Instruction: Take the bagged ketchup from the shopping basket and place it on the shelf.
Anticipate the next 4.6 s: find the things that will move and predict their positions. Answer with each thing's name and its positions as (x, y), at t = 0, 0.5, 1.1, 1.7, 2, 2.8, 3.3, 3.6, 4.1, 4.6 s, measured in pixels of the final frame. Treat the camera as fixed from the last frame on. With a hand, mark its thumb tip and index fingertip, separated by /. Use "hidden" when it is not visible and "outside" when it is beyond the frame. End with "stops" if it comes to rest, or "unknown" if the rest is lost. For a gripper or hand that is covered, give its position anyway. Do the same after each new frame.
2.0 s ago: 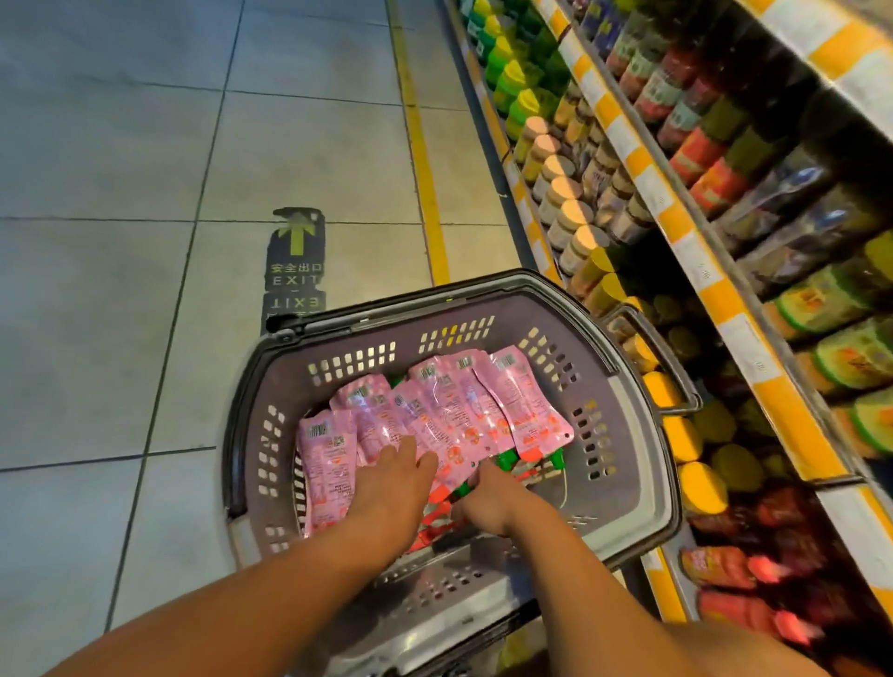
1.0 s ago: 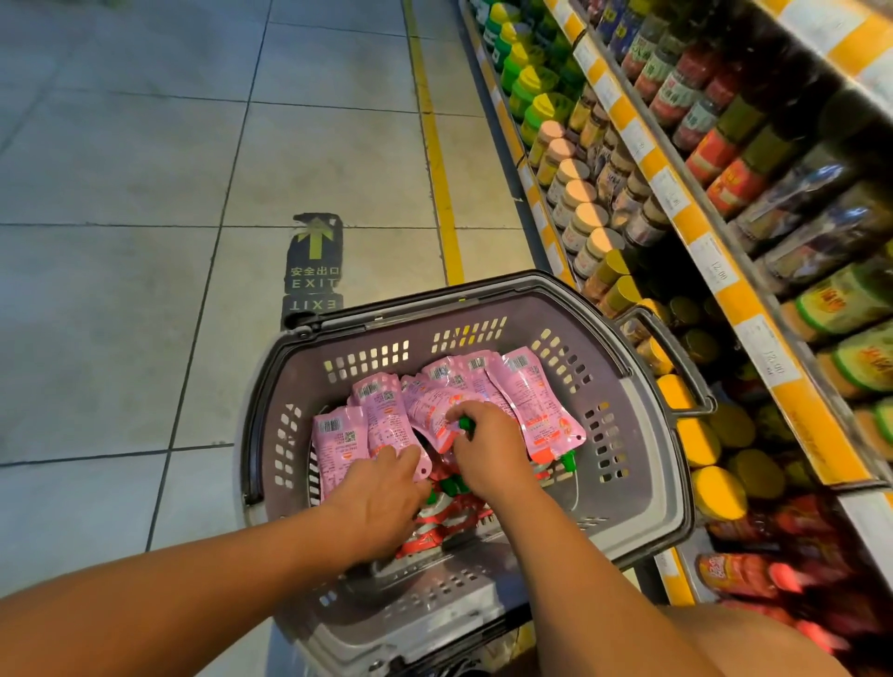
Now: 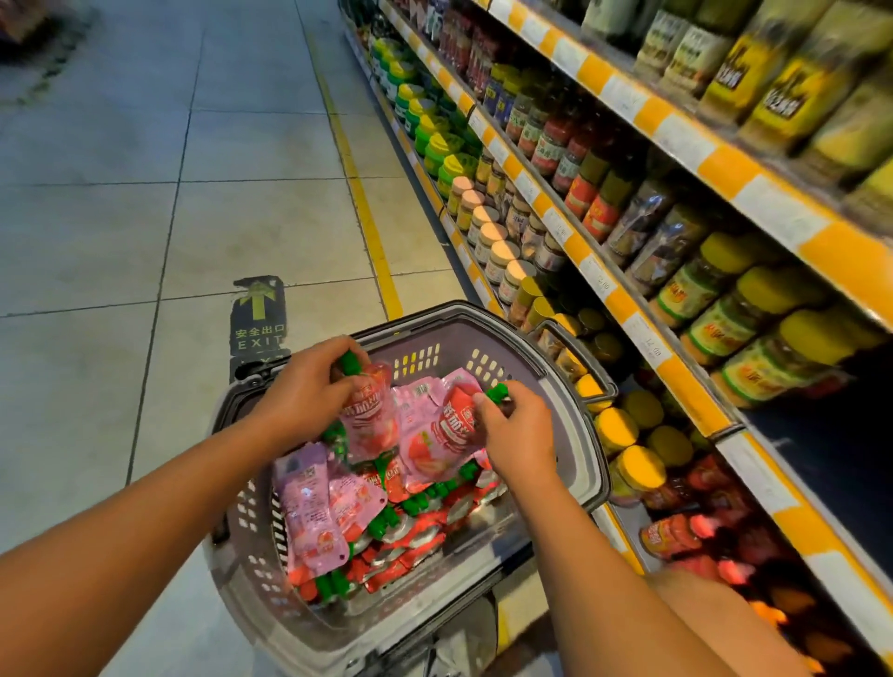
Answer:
pink ketchup pouch with green cap: (368, 415) (498, 415) outside outside outside outside outside outside outside outside
pink ketchup pouch with green cap: (444, 433) (650, 466) outside hidden hidden outside outside outside outside outside
left hand: (359, 379)/(369, 366) (496, 365)/(494, 349) outside outside outside outside outside outside outside outside
right hand: (478, 393)/(488, 412) (722, 428)/(716, 450) outside unknown

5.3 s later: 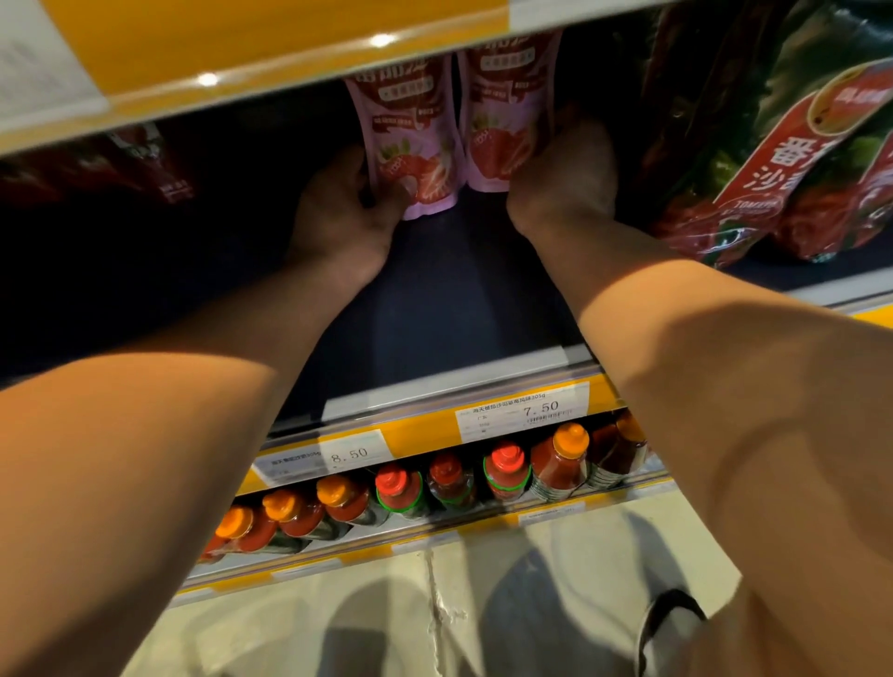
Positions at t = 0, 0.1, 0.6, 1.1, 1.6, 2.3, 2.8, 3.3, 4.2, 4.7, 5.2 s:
pink ketchup pouch with green cap: (409, 133) (412, 138) (411, 191) stops
pink ketchup pouch with green cap: (505, 112) (504, 116) (475, 149) (475, 149) hidden hidden hidden hidden hidden hidden hidden
left hand: (411, 178)/(393, 150) (413, 173)/(393, 153) (377, 284)/(348, 236) outside unknown
right hand: (541, 138)/(567, 104) (540, 145)/(570, 110) (475, 226)/(483, 203) (84, 540)/(106, 365) unknown

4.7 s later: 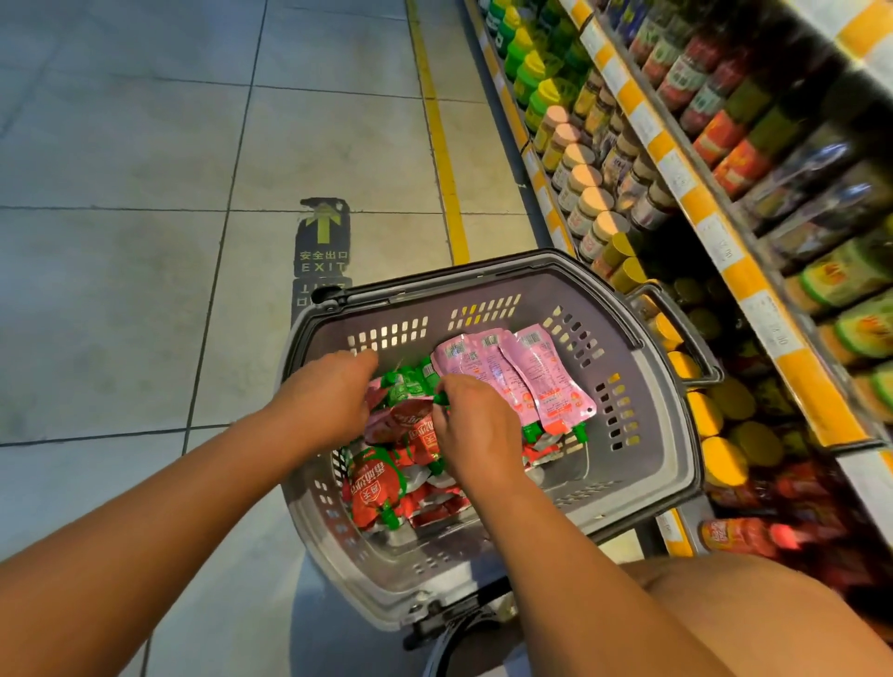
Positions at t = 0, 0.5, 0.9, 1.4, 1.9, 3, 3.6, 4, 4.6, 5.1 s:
pink ketchup pouch with green cap: (374, 395) (384, 391) (392, 389) (401, 386) (460, 374) outside outside outside outside outside
pink ketchup pouch with green cap: (405, 417) (440, 409) (447, 405) (466, 416) (564, 390) outside outside outside outside outside
left hand: (369, 402)/(370, 373) (398, 416)/(394, 387) (397, 401)/(396, 378) (391, 393)/(391, 395) (464, 381)/(469, 372) outside outside outside outside outside
right hand: (437, 399)/(443, 401) (467, 400)/(474, 391) (463, 397)/(470, 385) (504, 418)/(500, 426) (619, 380)/(622, 404) unknown

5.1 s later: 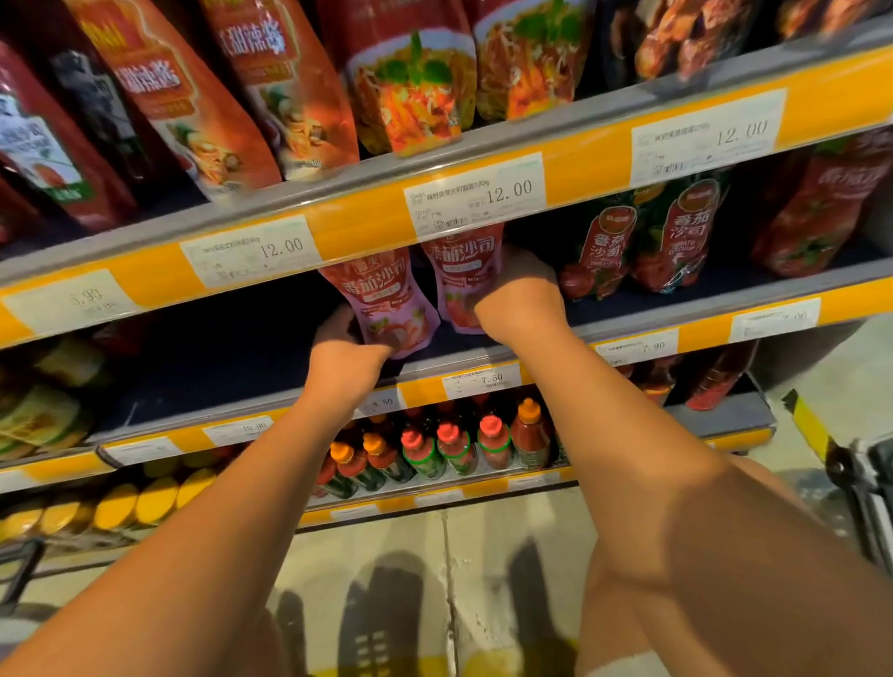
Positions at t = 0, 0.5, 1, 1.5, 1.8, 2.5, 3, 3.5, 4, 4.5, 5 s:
pink ketchup pouch with green cap: (386, 300) (405, 286) (423, 269) (428, 263) stops
pink ketchup pouch with green cap: (466, 276) (478, 256) (489, 248) (487, 244) (489, 243) stops
left hand: (403, 342)/(385, 305) (418, 315)/(395, 285) (429, 288)/(413, 263) (430, 272)/(414, 250) (431, 270)/(412, 247) (409, 304)/(390, 281) (243, 417)/(233, 364) outside outside outside outside
right hand: (483, 298)/(493, 286) (468, 262)/(491, 252) (496, 255)/(511, 218) (500, 250)/(517, 214) (494, 251)/(514, 215) (455, 288)/(461, 275) (319, 365)/(330, 318) (38, 566)/(11, 507) outside outside outside

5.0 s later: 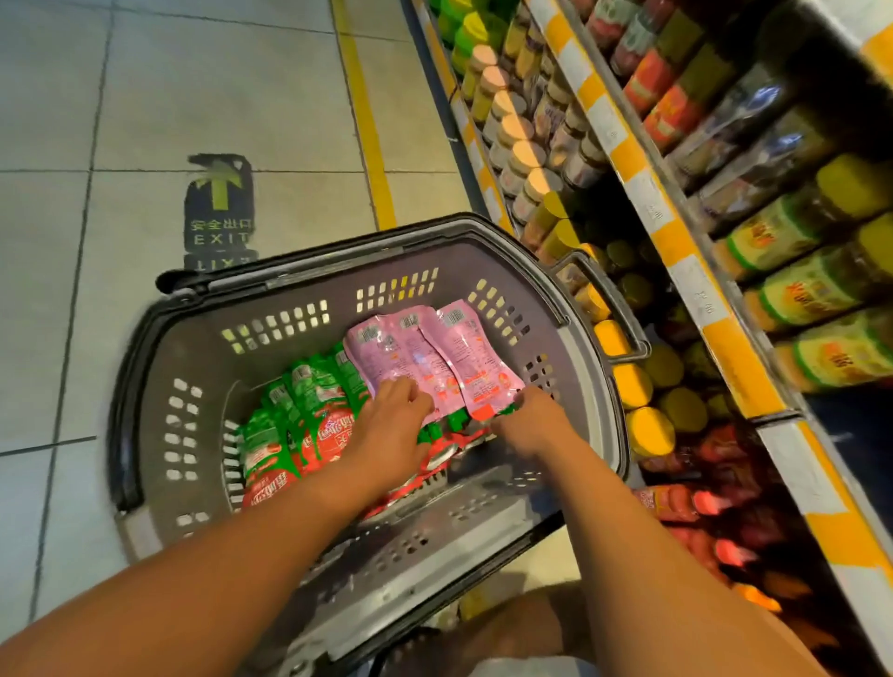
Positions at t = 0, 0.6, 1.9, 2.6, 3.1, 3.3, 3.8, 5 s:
pink ketchup pouch with green cap: (382, 357) (382, 357) (381, 339) (408, 343) (562, 357) (717, 404) outside outside
pink ketchup pouch with green cap: (473, 359) (473, 359) (472, 350) (523, 396) (834, 543) outside outside outside
left hand: (429, 454)/(428, 416) (427, 449)/(421, 419) (411, 376)/(400, 377) (403, 312)/(394, 316) (628, 332)/(653, 343) outside outside outside
right hand: (494, 422)/(496, 416) (482, 434)/(500, 390) (498, 345)/(504, 346) (570, 365)/(583, 381) outside outside unknown

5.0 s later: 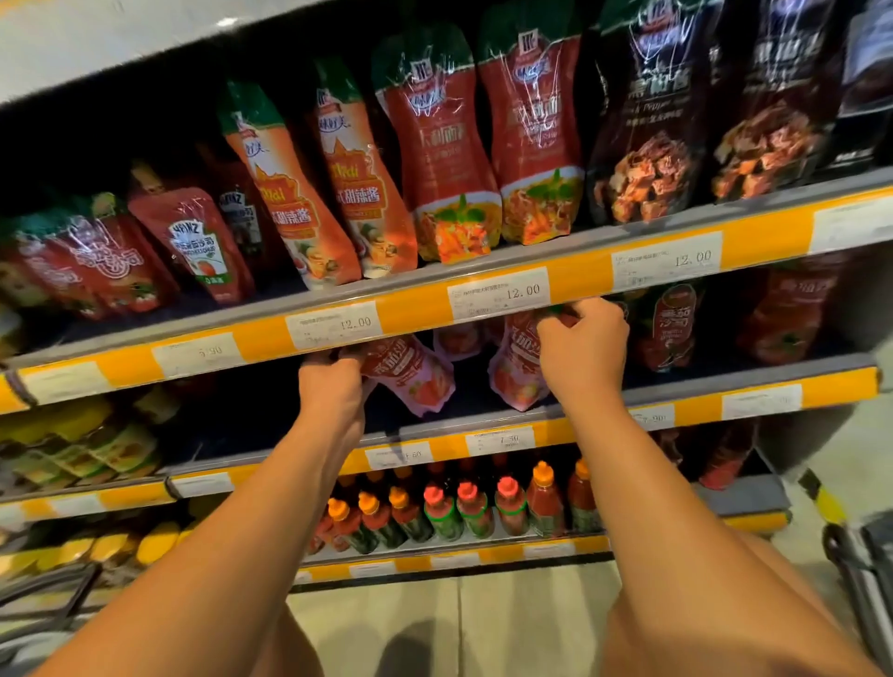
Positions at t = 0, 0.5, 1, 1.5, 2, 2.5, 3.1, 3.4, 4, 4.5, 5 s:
pink ketchup pouch with green cap: (409, 368) (439, 367) (441, 366) (451, 358) (456, 348) (459, 344) (459, 348) (459, 348) (459, 348) hidden hidden
pink ketchup pouch with green cap: (522, 362) (507, 357) (509, 354) (511, 341) (507, 332) (506, 331) (497, 338) (497, 338) hidden hidden hidden
left hand: (370, 349)/(354, 323) (428, 359)/(420, 334) (443, 391)/(435, 357) (448, 377)/(446, 354) (452, 363)/(447, 343) (454, 356)/(447, 335) (412, 382)/(400, 364) (323, 444)/(330, 417) outside outside outside
right hand: (549, 323)/(542, 322) (523, 347)/(519, 326) (525, 373)/(529, 363) (510, 344)/(520, 340) (516, 347)/(531, 334) (516, 342)/(528, 327) (489, 381)/(492, 380) (381, 419)/(387, 377) (70, 644)/(41, 581) outside outside

